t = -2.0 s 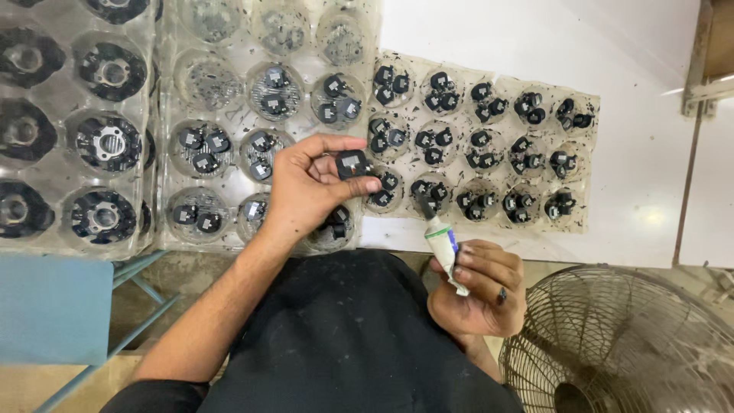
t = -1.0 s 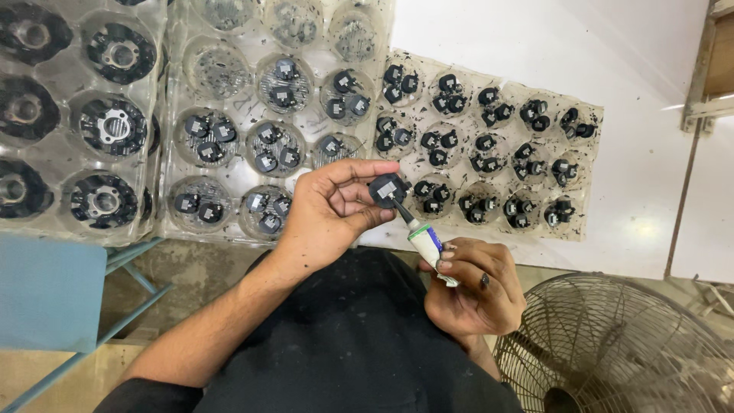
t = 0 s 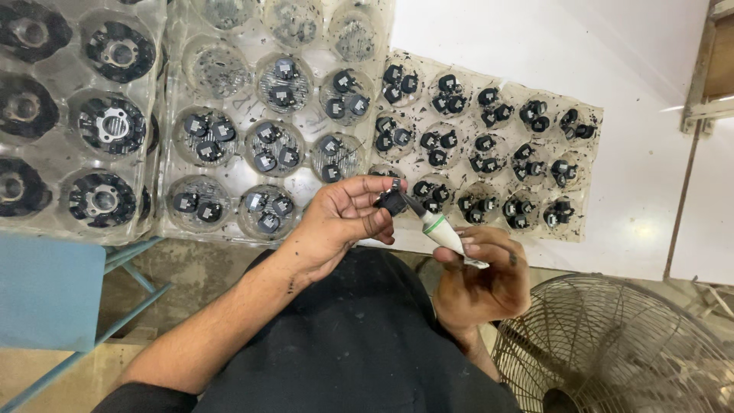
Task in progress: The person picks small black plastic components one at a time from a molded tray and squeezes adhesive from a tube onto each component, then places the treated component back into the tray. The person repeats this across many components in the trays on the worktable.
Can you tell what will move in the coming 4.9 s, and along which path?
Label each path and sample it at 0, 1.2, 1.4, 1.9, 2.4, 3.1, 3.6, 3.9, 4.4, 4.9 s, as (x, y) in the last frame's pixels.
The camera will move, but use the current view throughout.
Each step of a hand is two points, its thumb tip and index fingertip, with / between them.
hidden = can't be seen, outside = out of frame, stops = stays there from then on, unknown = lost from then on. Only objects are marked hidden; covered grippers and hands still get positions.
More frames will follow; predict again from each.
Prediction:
white adhesive tube with nozzle: (443, 233) (432, 238) (474, 238) (478, 239) (490, 226) (485, 218) (459, 233) (464, 256) (446, 250) (438, 254)
small black plastic component: (391, 202) (381, 211) (353, 151) (365, 160) stops
small black plastic component: hidden hidden hidden hidden hidden hidden (368, 184) (400, 197) (397, 198) (389, 201)
left hand: (387, 214)/(399, 186) (364, 213)/(391, 194) (356, 171)/(346, 137) (357, 172)/(351, 153) (336, 187)/(332, 172) (331, 224)/(334, 215) (376, 208)/(365, 168) (403, 219)/(408, 168) (398, 223)/(405, 173) (391, 225)/(397, 174)
right hand: (442, 246)/(472, 250) (440, 247)/(463, 253) (475, 238)/(506, 253) (480, 248)/(510, 255) (490, 235)/(520, 242) (475, 229)/(505, 239) (454, 240)/(491, 254) (467, 260)/(498, 278) (460, 263)/(481, 270) (457, 268)/(468, 270)

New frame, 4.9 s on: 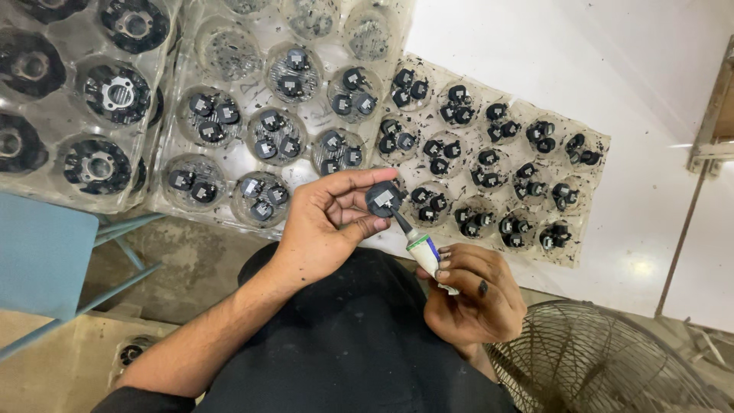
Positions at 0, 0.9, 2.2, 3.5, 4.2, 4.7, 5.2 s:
white adhesive tube with nozzle: (424, 254) (450, 242) (428, 249) (438, 228) (456, 208) (451, 204) (458, 224)
small black plastic component: (383, 198) (390, 203) (390, 219) (306, 208) (316, 211) stops
small black plastic component: (337, 224) (337, 224) (337, 224) (337, 224) (327, 225) (332, 212) (392, 207)
left hand: (383, 222)/(393, 174) (384, 216)/(397, 190) (376, 218)/(406, 211) (303, 222)/(300, 200) (336, 230)/(314, 230) (331, 227)/(322, 213) (393, 228)/(391, 187)
right hand: (442, 270)/(450, 271) (441, 258)/(463, 267) (426, 257)/(448, 275) (441, 233)/(468, 240) (458, 216)/(485, 222) (452, 213)/(479, 214) (462, 234)/(489, 236)

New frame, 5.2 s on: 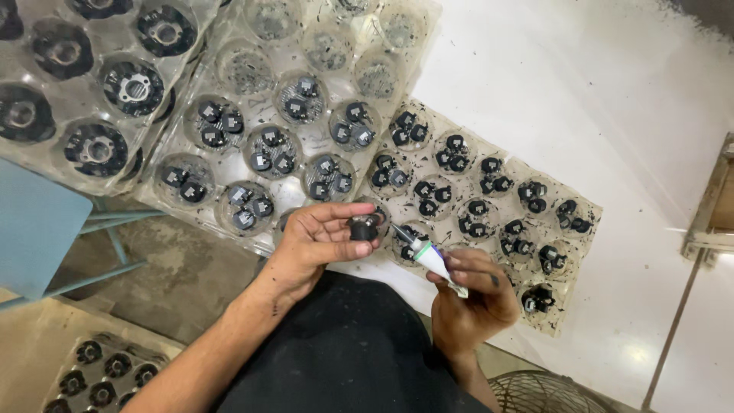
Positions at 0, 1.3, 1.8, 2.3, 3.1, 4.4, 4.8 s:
white adhesive tube with nozzle: (430, 258) (421, 280) (419, 282) (438, 263) (429, 268) (435, 249) (425, 251)
small black plastic component: (364, 228) (381, 231) (378, 229) (391, 240) (392, 246) (304, 236) (295, 249)
left hand: (362, 251)/(368, 209) (384, 254)/(391, 207) (382, 252)/(387, 205) (387, 251)/(399, 227) (384, 252)/(404, 237) (307, 247)/(298, 227) (309, 254)/(282, 252)
right hand: (433, 270)/(459, 276) (427, 291)/(449, 303) (427, 291)/(447, 306) (440, 275)/(465, 292) (433, 274)/(457, 297) (437, 259)/(467, 268) (430, 260)/(457, 269)

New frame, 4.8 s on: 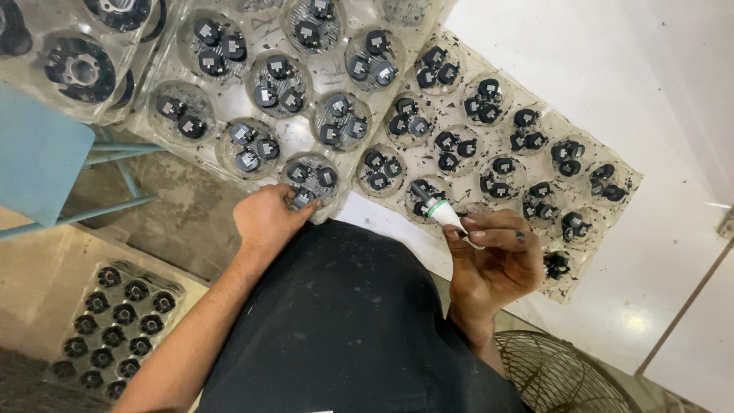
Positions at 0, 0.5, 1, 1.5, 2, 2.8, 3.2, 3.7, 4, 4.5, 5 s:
white adhesive tube with nozzle: (445, 215) (444, 217) (442, 222) (356, 205) (263, 190) (232, 193) (218, 188) (259, 204) (234, 193) (239, 193) (246, 182)
small black plastic component: (327, 177) (327, 177) (341, 178) (294, 143) (201, 117) (193, 121) (203, 125) (200, 141) (201, 145) (200, 146) (220, 139)
left hand: (317, 205)/(290, 200) (318, 203)/(294, 198) (342, 179)/(340, 167) (296, 165)/(277, 123) (216, 145)/(223, 85) (199, 152)/(212, 97) (207, 158)/(227, 108) (176, 149)/(239, 131) (167, 148)/(242, 145) (167, 145)/(241, 148) (201, 144)/(246, 133)
right hand: (449, 225)/(480, 238) (447, 230)/(477, 241) (444, 233)/(481, 247) (359, 217)/(383, 244) (272, 200)/(280, 235) (237, 205)/(239, 241) (222, 199)/(234, 235) (267, 214)/(265, 233) (242, 203)/(233, 224) (258, 216)/(241, 222) (255, 200)/(260, 209)

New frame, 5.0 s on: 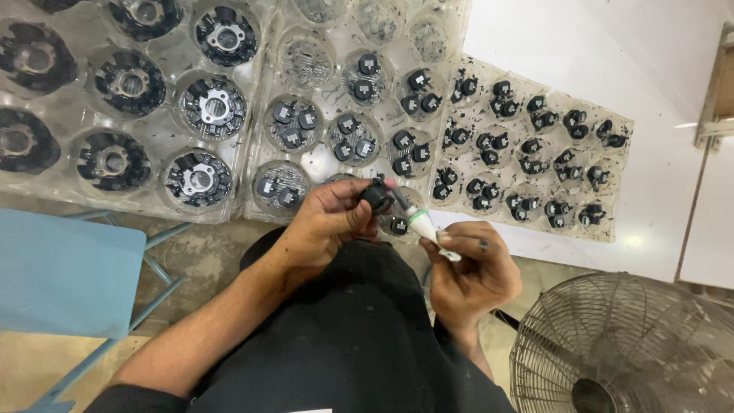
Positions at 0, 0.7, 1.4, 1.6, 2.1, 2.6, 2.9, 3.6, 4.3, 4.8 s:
white adhesive tube with nozzle: (422, 225) (527, 248) (662, 235) (676, 241) (679, 244) (646, 277) (658, 273) (701, 246) (706, 272) (695, 264)
small black plastic component: (377, 198) (400, 205) stops
small black plastic component: hidden (592, 186) (592, 186) (592, 186) (592, 186) (592, 186) (592, 186) (592, 186) (573, 187) (604, 196)
left hand: (369, 207)/(385, 188) (405, 217)/(399, 198) (477, 205)/(500, 180) (518, 238)/(558, 227) (517, 231)/(543, 213) (513, 182)/(506, 176) (511, 178)/(502, 166) (511, 177)/(497, 164) (567, 213)/(573, 217) (599, 205)/(602, 181)
right hand: (431, 237)/(451, 241) (527, 254)/(552, 269) (663, 240)/(688, 255) (677, 246)/(702, 258) (680, 247)/(705, 258) (648, 281)/(662, 295) (659, 278)/(675, 291) (705, 251)/(718, 263) (699, 274)/(719, 288) (689, 267)/(706, 279)

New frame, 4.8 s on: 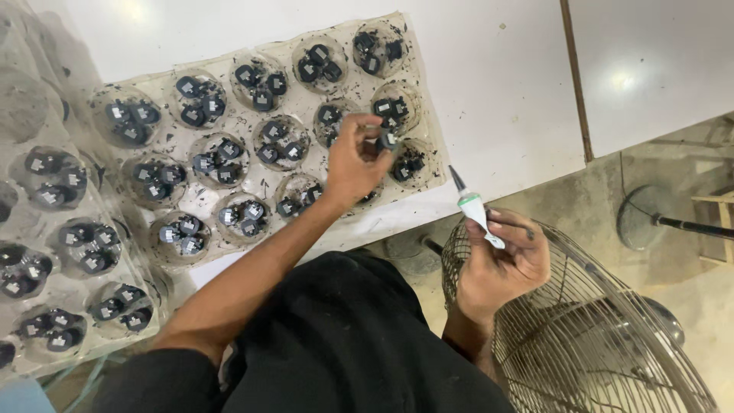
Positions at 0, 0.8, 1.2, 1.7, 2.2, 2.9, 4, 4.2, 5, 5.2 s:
white adhesive tube with nozzle: (474, 211) (386, 229) (381, 229) (378, 233) (386, 231) (387, 228) (492, 232) (509, 223) (429, 216) (404, 230)
small black plastic component: (384, 140) (315, 184) (317, 188) (314, 187) (331, 202) (329, 206) (383, 132) (389, 124) stops
small black plastic component: hidden (365, 173) (365, 173) (365, 173) (365, 173) (365, 173) hidden hidden (350, 176) (342, 181)
left hand: (389, 152)/(376, 121) (328, 206)/(317, 159) (336, 211)/(323, 164) (334, 210)/(322, 164) (334, 217)/(342, 181) (323, 209)/(354, 189) (399, 153)/(403, 150) (397, 169)/(404, 142) (366, 193)/(364, 156) (351, 206)/(338, 157)
right hand: (469, 218)/(492, 229) (386, 231)/(408, 245) (391, 231)/(404, 243) (387, 233)/(403, 248) (385, 232)/(416, 248) (393, 228)/(410, 240) (498, 236)/(524, 254) (511, 231)/(534, 247) (421, 223)/(447, 236) (406, 228)/(423, 245)

